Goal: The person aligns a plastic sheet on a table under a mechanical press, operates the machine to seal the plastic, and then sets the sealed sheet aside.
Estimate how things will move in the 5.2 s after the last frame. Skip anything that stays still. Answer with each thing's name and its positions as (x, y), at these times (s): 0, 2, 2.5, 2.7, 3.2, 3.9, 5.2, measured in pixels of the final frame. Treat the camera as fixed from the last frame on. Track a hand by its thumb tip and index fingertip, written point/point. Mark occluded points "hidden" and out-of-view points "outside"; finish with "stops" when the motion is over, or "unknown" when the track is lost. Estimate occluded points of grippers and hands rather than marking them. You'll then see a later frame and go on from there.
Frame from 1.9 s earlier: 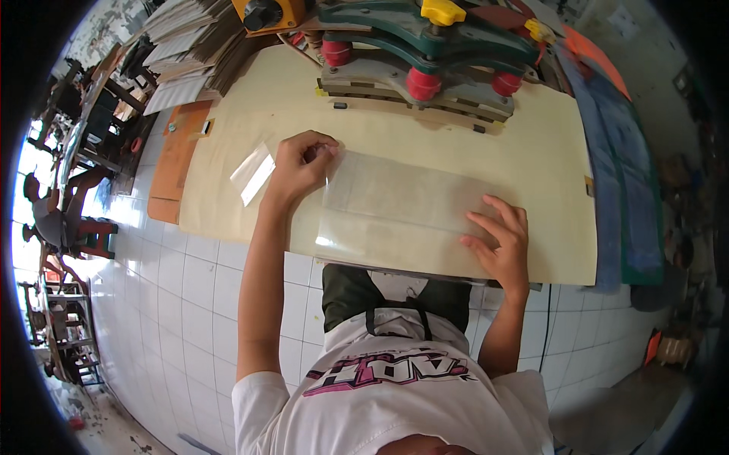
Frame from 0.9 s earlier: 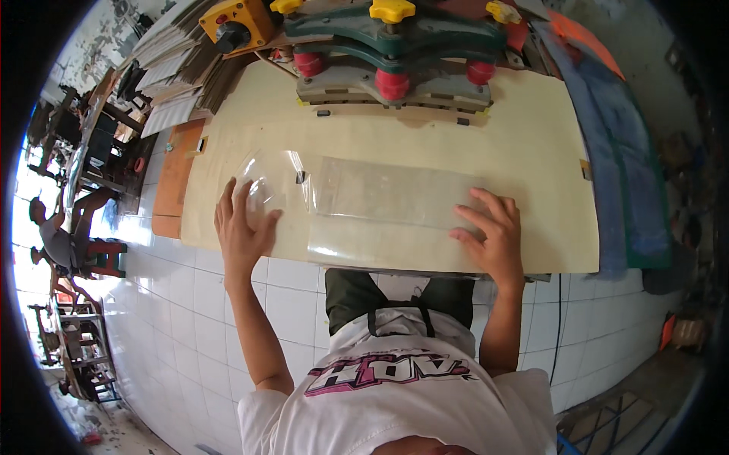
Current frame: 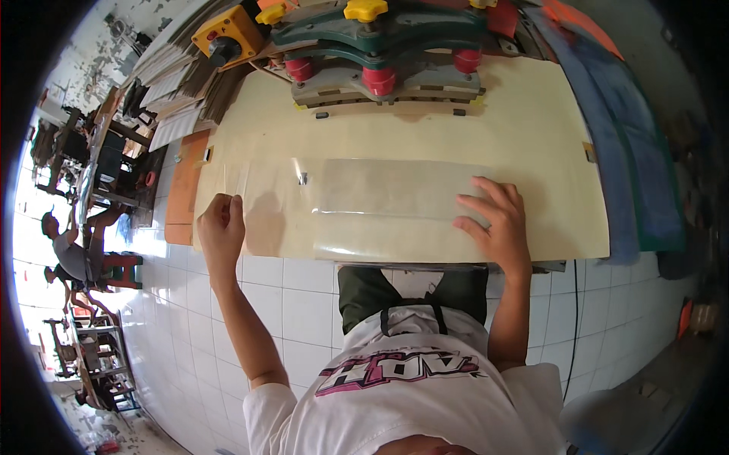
clear plastic sheet with frosted pocket: (382, 207) (394, 208) (393, 208) (393, 208) (396, 209) (401, 206) (410, 211)
left hand: (233, 199)/(234, 208) (354, 223)/(346, 203) (355, 223)/(350, 204) (355, 223)/(350, 203) (355, 224)/(351, 204) (329, 202)/(313, 168) (345, 201)/(341, 176)
right hand: (458, 223)/(465, 200) (503, 194)/(500, 182) (498, 190)/(499, 173) (495, 183)/(495, 166) (487, 191)/(485, 189) (500, 187)/(497, 184) (517, 179)/(513, 180)

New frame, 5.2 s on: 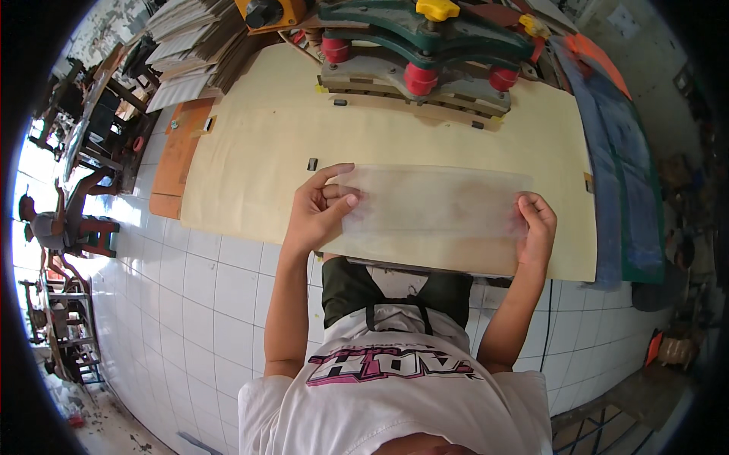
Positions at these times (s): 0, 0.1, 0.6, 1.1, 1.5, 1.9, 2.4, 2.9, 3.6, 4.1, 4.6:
clear plastic sheet with frosted pocket: (416, 214) (419, 212) (428, 208) (425, 206) (426, 203) (415, 216) (422, 222) (412, 237) (476, 267) (644, 314) (690, 128)
left hand: (353, 195)/(351, 168) (359, 202)/(352, 169) (362, 205)/(357, 174) (349, 190)/(345, 170) (350, 189)/(347, 172) (355, 194)/(354, 176) (359, 198)/(361, 181) (362, 206)/(363, 189) (358, 206)/(364, 182) (354, 201)/(360, 182) (328, 193)/(333, 176)
right hand: (521, 197)/(517, 197) (525, 197)/(520, 196) (534, 196)/(530, 195) (529, 196)/(526, 194) (532, 204)/(528, 191) (515, 205)/(510, 198) (450, 197)/(450, 184) (387, 200)/(392, 183) (556, 236)/(570, 234) (680, 277)/(678, 273) (693, 140)/(695, 153)

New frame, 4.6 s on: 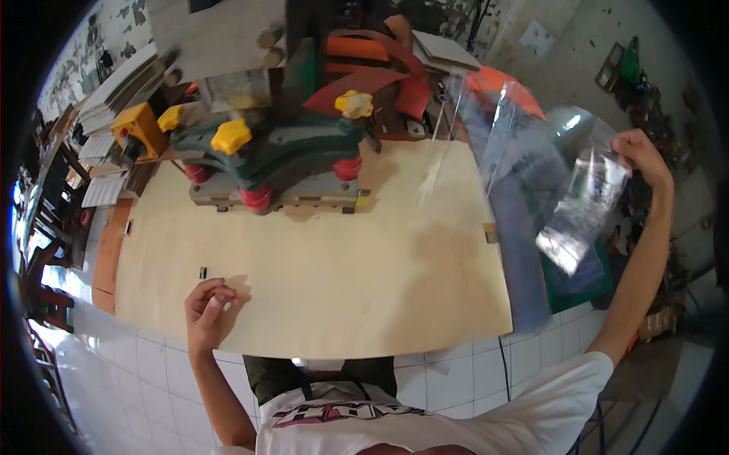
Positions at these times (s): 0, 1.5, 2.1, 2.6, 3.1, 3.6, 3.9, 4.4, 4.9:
clear plastic sheet with frosted pocket: (547, 176) (534, 167) (512, 206) stops
left hand: (216, 299)/(221, 282) (214, 301)/(215, 285) (187, 440)/(241, 422) outside (132, 452)/outside outside/(112, 447) (166, 425)/(227, 436) (158, 208)/(164, 219) (169, 215)/(173, 223)
right hand: (612, 141)/(616, 154) (559, 174)/(557, 175) (550, 178)/(553, 173) (495, 298)/(498, 280) (505, 287)/(503, 276) (505, 290)/(504, 278) (502, 294)/(500, 283) (553, 265)/(565, 255) (554, 282)/(567, 258)

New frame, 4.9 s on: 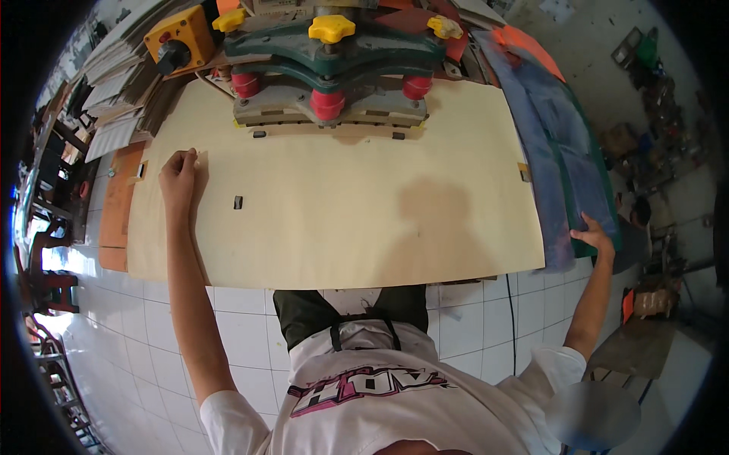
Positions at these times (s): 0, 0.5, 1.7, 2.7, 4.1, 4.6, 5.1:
clear plastic sheet: (581, 193) (587, 186) (330, 225) (311, 231) (297, 233) stops
left hand: (192, 150)/(194, 159) (192, 149)/(195, 158) (199, 153)/(200, 161) (250, 162)/(237, 170) (261, 170)/(231, 166) stops
right hand: (573, 232)/(585, 213) (609, 211)/(607, 209) (389, 259)/(401, 221) (383, 255)/(396, 214) stops

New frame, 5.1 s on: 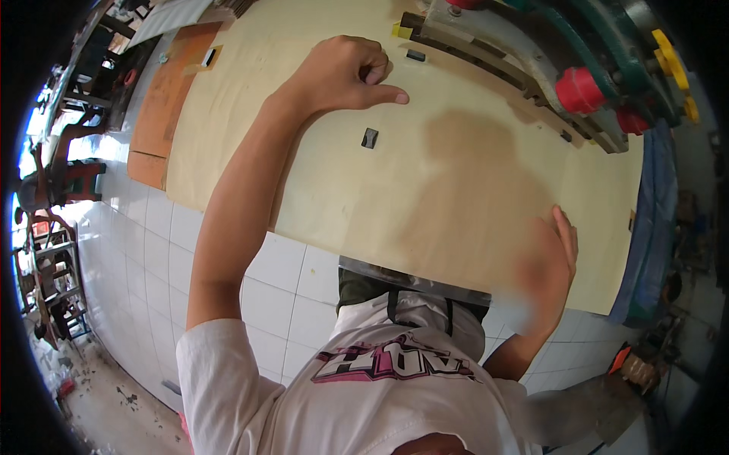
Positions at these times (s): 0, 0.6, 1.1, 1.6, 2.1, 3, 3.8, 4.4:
clear plastic sheet: (428, 201) (426, 201) (431, 200) (439, 199) (439, 196) (448, 192) stops
left hand: (398, 99)/(356, 80) (396, 98)/(357, 80) (396, 100)/(357, 82) (395, 98)/(358, 82) (392, 96)/(358, 82) (389, 96)/(396, 72) stops
right hand: (513, 263)/(540, 220) (523, 252)/(544, 218) (528, 248)/(544, 220) stops

